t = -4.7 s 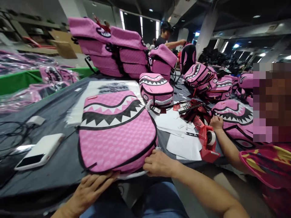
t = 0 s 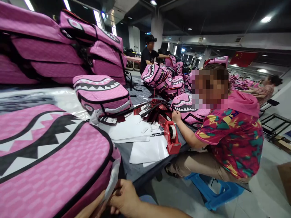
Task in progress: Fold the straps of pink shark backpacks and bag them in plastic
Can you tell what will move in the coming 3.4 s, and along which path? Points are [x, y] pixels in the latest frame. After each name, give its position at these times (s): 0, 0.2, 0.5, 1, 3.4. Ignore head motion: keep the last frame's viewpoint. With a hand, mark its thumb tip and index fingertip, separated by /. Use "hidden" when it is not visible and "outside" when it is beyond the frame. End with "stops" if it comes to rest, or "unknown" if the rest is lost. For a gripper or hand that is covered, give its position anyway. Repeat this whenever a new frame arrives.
pink shark backpack: [52, 160] [5, 188] outside [12, 185] hidden
right hand: [96, 205]/[106, 196] [107, 197]/[110, 202] [113, 195]/[112, 203] [120, 181]/[101, 195] unknown

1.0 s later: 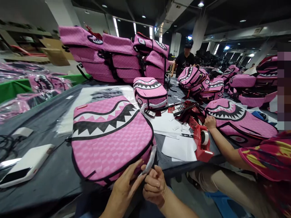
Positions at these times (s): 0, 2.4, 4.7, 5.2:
white tissue paper sheet: hidden hidden [177, 183] [167, 187]

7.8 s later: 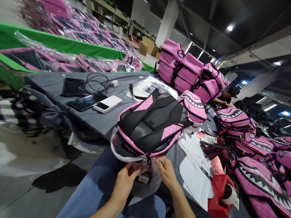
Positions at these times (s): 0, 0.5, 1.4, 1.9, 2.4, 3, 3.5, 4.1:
white tissue paper sheet: [149, 180] [148, 186] [144, 169] [148, 166] [138, 163] [141, 163] stops
left hand: [143, 166]/[140, 163] [142, 160]/[142, 160] [146, 164]/[142, 162] [142, 163]/[141, 163] [146, 166]/[141, 160] [146, 163]/[141, 160] [146, 162]/[140, 161] [150, 164]/[144, 164]
right hand: [155, 158]/[154, 167] [156, 158]/[152, 161] [146, 172]/[145, 164] [158, 164]/[156, 164] [146, 160]/[141, 163] [147, 169]/[142, 168] [151, 161]/[147, 164] [143, 167]/[142, 165]

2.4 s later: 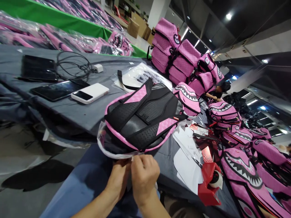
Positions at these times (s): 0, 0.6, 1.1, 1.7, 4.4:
white tissue paper sheet: [132, 160] [136, 159] [137, 160] [137, 160] [139, 165]
left hand: [141, 162]/[135, 156] [140, 159]/[135, 155] [140, 158]/[134, 156] [145, 160]/[139, 160] [141, 162]/[138, 162]
right hand: [141, 156]/[135, 159] [142, 164]/[136, 164] [146, 156]/[141, 160] [137, 163]/[137, 161] [183, 180]/[178, 186]

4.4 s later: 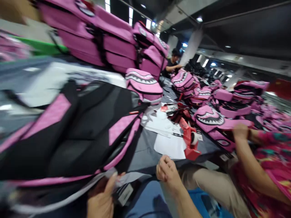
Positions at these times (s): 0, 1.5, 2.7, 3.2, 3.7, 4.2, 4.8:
pink shark backpack: [77, 134] [82, 135] [79, 136] [88, 137] [109, 136] [96, 129] [102, 126]
white tissue paper sheet: [116, 177] [113, 175] [111, 180] [119, 181] hidden hidden hidden
left hand: [115, 174]/[115, 174] [117, 176]/[115, 175] [110, 172]/[113, 181] unknown
right hand: [160, 158]/[161, 164] [112, 173]/[119, 168] [114, 175]/[114, 181] [119, 180]/[117, 183] [154, 145]/[153, 139] [76, 115]/[70, 110] [50, 112]/[54, 114]

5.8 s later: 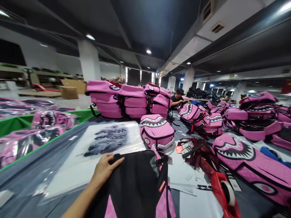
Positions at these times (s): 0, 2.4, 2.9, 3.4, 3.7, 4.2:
pink shark backpack: [134, 189] [131, 191] [131, 192] [129, 198] [128, 194] [128, 194]
right hand: outside [136, 166]/[140, 153] [133, 176]/[138, 162] [133, 184]/[139, 172] [132, 172]/[139, 164] [148, 158]/[148, 154]

